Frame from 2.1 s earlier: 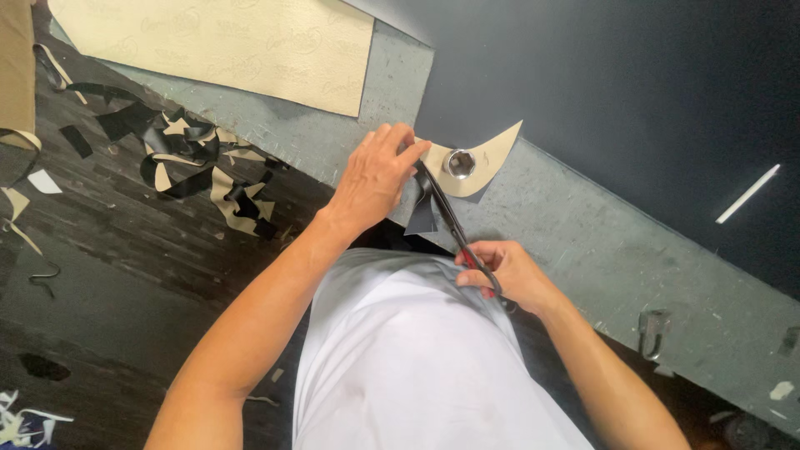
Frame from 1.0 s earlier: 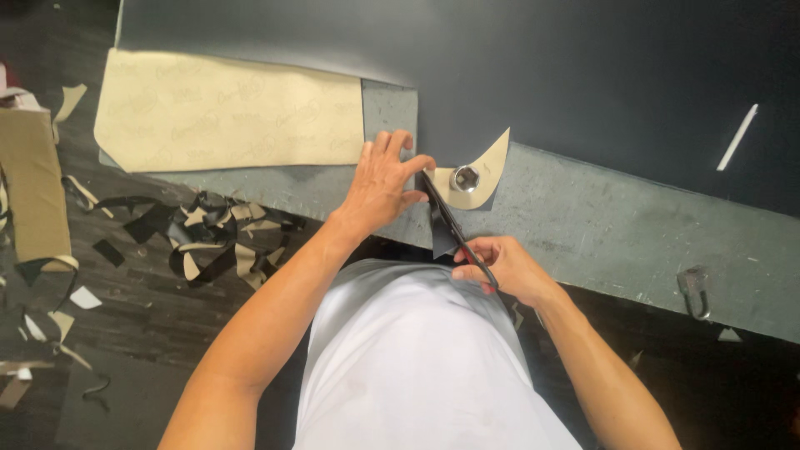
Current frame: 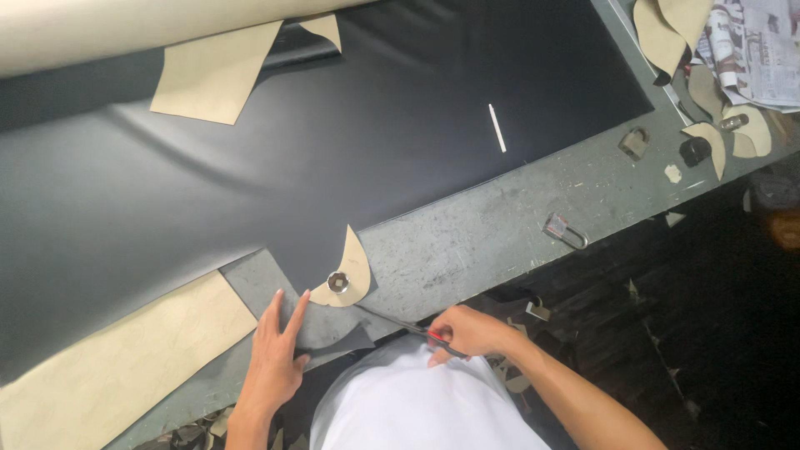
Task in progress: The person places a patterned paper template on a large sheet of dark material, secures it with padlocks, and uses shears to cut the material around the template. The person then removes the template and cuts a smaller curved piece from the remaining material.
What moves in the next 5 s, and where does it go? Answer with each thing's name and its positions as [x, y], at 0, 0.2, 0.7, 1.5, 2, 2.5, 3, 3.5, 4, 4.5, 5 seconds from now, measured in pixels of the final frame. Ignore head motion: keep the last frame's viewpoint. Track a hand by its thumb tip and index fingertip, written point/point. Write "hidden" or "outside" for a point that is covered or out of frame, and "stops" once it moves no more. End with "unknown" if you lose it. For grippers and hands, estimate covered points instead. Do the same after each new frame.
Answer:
black shears with red handle: [414, 329] [444, 321] [447, 325] [333, 359] [306, 333] [311, 332] [308, 331] [316, 337] [331, 341] [352, 340] [369, 333]
left hand: [308, 359]/[307, 287] [330, 342]/[308, 285] [352, 303]/[361, 261] [328, 280]/[354, 267] [335, 283]/[364, 282] [336, 284]/[360, 280] [336, 296]/[360, 280] [336, 296]/[360, 281] [334, 295]/[360, 271] [332, 291]/[357, 260] [343, 299]/[358, 261]
right hand: [433, 367]/[438, 346] [464, 363]/[464, 342] [471, 365]/[468, 348] [306, 396]/[306, 388] [269, 337]/[272, 348] [271, 337]/[278, 347] [269, 333]/[275, 346] [276, 345]/[285, 354] [293, 356]/[302, 360] [320, 366]/[334, 364] [340, 370]/[355, 363]

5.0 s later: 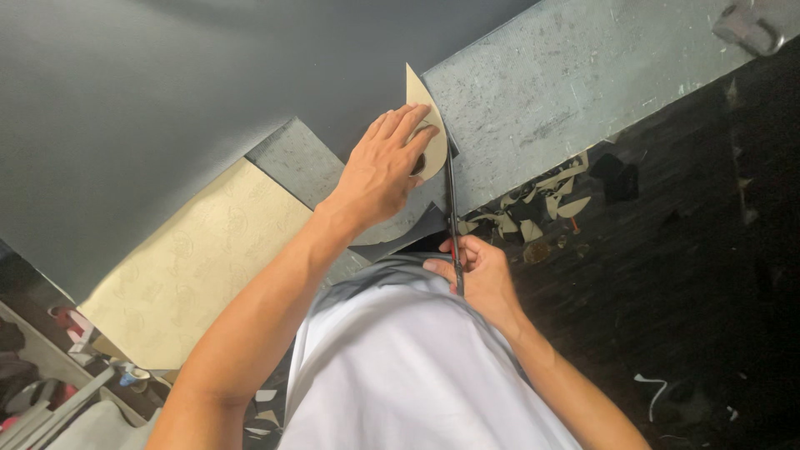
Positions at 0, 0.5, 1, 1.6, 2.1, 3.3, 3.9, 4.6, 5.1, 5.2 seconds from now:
black shears with red handle: [454, 220] [463, 210] [469, 195] [475, 188] [475, 175] [469, 146] [476, 129] outside outside outside
left hand: [418, 184]/[434, 131] [421, 182]/[432, 128] [423, 180]/[430, 126] [423, 180]/[430, 126] [418, 177]/[428, 127] [407, 170]/[427, 124] [431, 167]/[391, 123] [430, 158]/[383, 159] [434, 157]/[394, 152] [436, 160]/[396, 155]
right hand: [427, 267]/[441, 254] [444, 256]/[455, 245] [456, 243]/[464, 230] [466, 238]/[473, 223] [471, 227]/[476, 213] [469, 197]/[474, 179] [486, 178]/[486, 168] outside outside outside

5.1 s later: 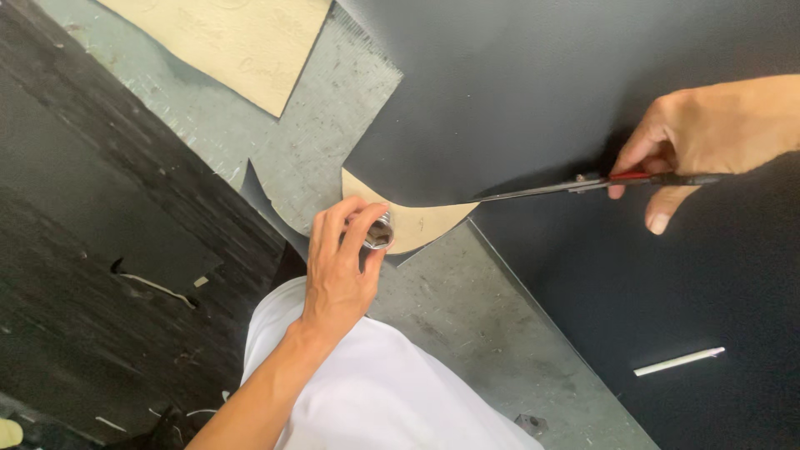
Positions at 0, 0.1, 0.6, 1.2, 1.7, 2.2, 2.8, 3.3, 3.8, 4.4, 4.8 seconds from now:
black shears with red handle: [590, 184] [587, 185] [560, 197] [504, 217] [485, 235] [461, 247] [442, 256] [433, 258] [539, 321] [513, 311] [422, 281]
curved beige paper template: [410, 226] [410, 226] [410, 226] [410, 226] [405, 226] [402, 228] [400, 231] [394, 236] [390, 236] [394, 244] [405, 238]
shiny metal socket weight: [378, 233] [377, 234] [377, 237] [377, 239] [375, 238] [373, 240] [371, 240] [369, 241] stops
left hand: [385, 246]/[382, 207] [383, 249]/[379, 211] [377, 250]/[376, 213] [377, 248]/[372, 215] [376, 245]/[369, 215] [374, 248]/[364, 218] [374, 246]/[362, 220] [373, 248]/[358, 222] [376, 275]/[335, 247] [380, 285]/[356, 223] [328, 267]/[367, 230]
right hand: [655, 235]/[628, 200] [649, 234]/[619, 197] [608, 254]/[593, 213] [544, 276]/[536, 234] [500, 301]/[510, 265] [469, 313]/[479, 277] [433, 315]/[451, 280] [413, 299]/[432, 266] [536, 380]/[537, 340] [490, 363]/[497, 325] [376, 330]/[435, 279]

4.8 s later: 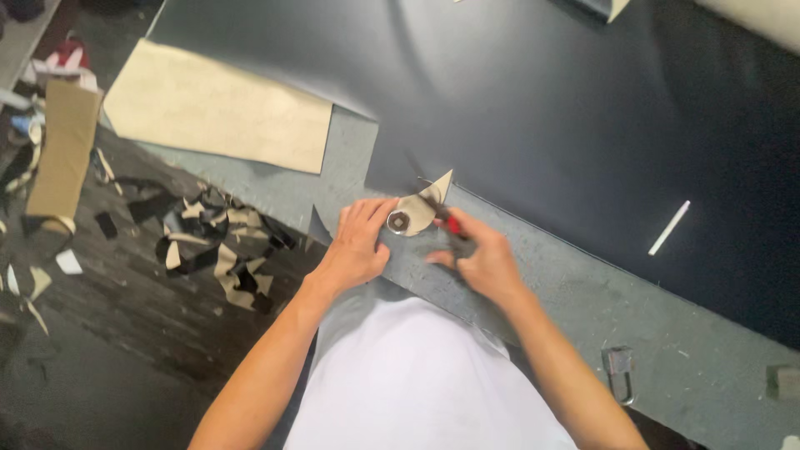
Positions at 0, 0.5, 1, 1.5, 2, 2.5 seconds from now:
black shears with red handle: [439, 210] [429, 232] [627, 350] outside outside outside
curved beige paper template: [420, 210] [414, 220] [411, 208] [538, 268] [776, 361] outside
shiny metal socket weight: [399, 221] [433, 255] [605, 361] outside outside outside
left hand: [379, 245]/[393, 201] [398, 223]/[397, 204] [417, 228]/[411, 203] [563, 286]/[547, 259] [796, 392]/[791, 374] outside
right hand: [426, 261]/[446, 208] [438, 262]/[456, 235] [602, 373]/[643, 368] outside outside outside

